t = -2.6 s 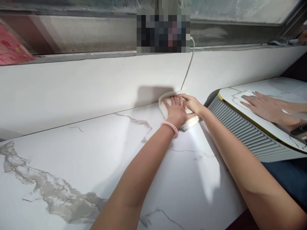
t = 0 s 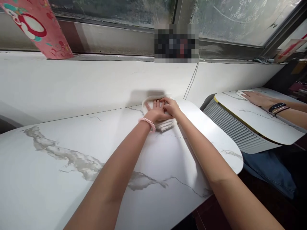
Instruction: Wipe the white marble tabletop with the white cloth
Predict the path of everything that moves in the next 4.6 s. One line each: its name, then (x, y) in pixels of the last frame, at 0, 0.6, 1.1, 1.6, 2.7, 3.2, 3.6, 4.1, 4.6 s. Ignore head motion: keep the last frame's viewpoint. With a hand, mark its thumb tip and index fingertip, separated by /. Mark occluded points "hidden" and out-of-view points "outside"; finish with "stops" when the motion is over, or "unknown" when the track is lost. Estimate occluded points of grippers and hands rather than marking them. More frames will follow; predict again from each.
folded fluffy white cloth: (160, 114) (159, 113) (163, 136) (147, 216) (124, 119) (123, 122) (107, 165) outside (66, 150)
left hand: (170, 117)/(164, 101) (169, 114)/(163, 100) (177, 141)/(166, 120) outside/(153, 175) (119, 111)/(126, 106) (119, 115)/(125, 109) (103, 159)/(110, 141) outside/(67, 194) (60, 143)/(74, 129)
right hand: (165, 109)/(159, 102) (164, 107)/(158, 102) (166, 130)/(159, 121) (144, 209)/(141, 172) (120, 111)/(120, 104) (119, 115)/(119, 107) (102, 159)/(103, 141) outside/(44, 205) (53, 146)/(62, 130)

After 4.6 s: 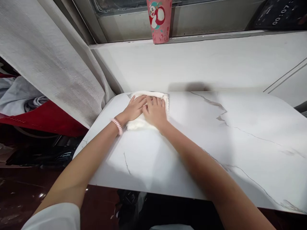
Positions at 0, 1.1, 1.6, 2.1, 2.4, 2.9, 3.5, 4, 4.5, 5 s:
folded fluffy white cloth: (147, 111) (127, 143) (99, 158) (116, 118) (126, 103) (127, 100) (117, 118) (108, 162) (131, 138) (152, 104)
left hand: (146, 105)/(151, 99) (124, 137)/(132, 123) (91, 152)/(98, 135) (114, 113)/(119, 107) (123, 99)/(129, 94) (125, 95)/(130, 91) (113, 113)/(119, 107) (103, 154)/(109, 138) (128, 132)/(133, 123) (152, 97)/(155, 94)
right hand: (144, 106)/(147, 97) (119, 141)/(125, 124) (84, 157)/(93, 135) (109, 114)/(114, 103) (120, 99)/(124, 91) (122, 95)/(126, 88) (110, 116)/(113, 104) (102, 162)/(100, 142) (128, 135)/(127, 121) (150, 98)/(153, 90)

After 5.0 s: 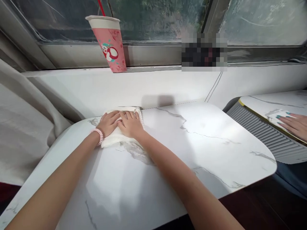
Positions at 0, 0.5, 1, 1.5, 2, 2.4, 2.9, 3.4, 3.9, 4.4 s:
folded fluffy white cloth: (121, 127) (124, 137) outside (141, 197) (144, 135) (146, 123) (150, 123) (157, 145) (181, 191) (185, 197)
left hand: (120, 120)/(124, 116) (123, 130)/(126, 124) (137, 223)/(134, 191) (142, 183)/(140, 162) (145, 130)/(145, 121) (145, 118)/(147, 113) (149, 119)/(150, 114) (156, 139)/(157, 130) (180, 177)/(177, 160) (184, 181)/(180, 160)
right hand: (118, 123)/(120, 113) (122, 134)/(122, 122) outside/(127, 201) (144, 197)/(135, 169) (146, 134)/(142, 122) (145, 120)/(143, 111) (151, 122)/(147, 112) (160, 145)/(155, 131) (185, 191)/(175, 166) (192, 190)/(181, 167)

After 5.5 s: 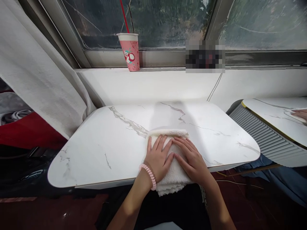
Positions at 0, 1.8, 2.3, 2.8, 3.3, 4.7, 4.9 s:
folded fluffy white cloth: (171, 162) (174, 161) (175, 160) (173, 159) (167, 125) (210, 148) (196, 130)
left hand: (173, 152)/(172, 139) (173, 153)/(172, 140) (174, 153)/(172, 140) (170, 155)/(169, 141) (165, 120)/(163, 113) (220, 149)/(212, 133) (204, 127)/(199, 117)

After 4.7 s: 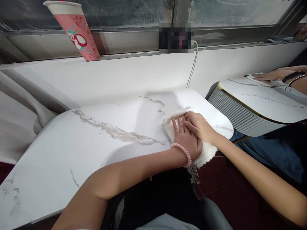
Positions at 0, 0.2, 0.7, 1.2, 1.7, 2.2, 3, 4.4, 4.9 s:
folded fluffy white cloth: (190, 137) (177, 120) (165, 100) (167, 99) (182, 114) (205, 124) (189, 100) (208, 121) (206, 128)
left hand: (199, 137)/(191, 121) (184, 117)/(179, 107) (168, 95)/(168, 90) (170, 94)/(170, 90) (189, 108)/(185, 102) (212, 118)/(206, 110) (193, 95)/(191, 91) (213, 115)/(208, 107) (208, 124)/(203, 115)
right hand: (185, 120)/(185, 123) (177, 103)/(175, 109) (168, 86)/(165, 91) (171, 87)/(168, 91) (188, 99)/(182, 102) (209, 107)/(202, 110) (192, 88)/(189, 91) (211, 105)/(205, 106) (204, 113)/(199, 114)

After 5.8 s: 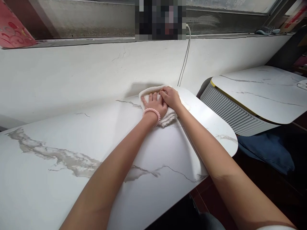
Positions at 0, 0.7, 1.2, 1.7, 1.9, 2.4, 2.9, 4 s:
folded fluffy white cloth: (159, 106) (154, 108) (172, 154) (150, 180) (140, 144) (137, 112) (133, 108) (121, 168)
left hand: (164, 101)/(162, 94) (159, 106)/(154, 98) (174, 151)/(168, 131) (153, 176)/(150, 150) (142, 135)/(141, 124) (135, 99)/(135, 97) (132, 97)/(133, 95) (125, 159)/(117, 139)
right hand: (162, 92)/(159, 95) (155, 97)/(152, 99) (168, 135)/(164, 133) (140, 161)/(140, 151) (135, 129)/(133, 128) (136, 97)/(133, 100) (133, 96)/(130, 97) (109, 207)/(114, 141)

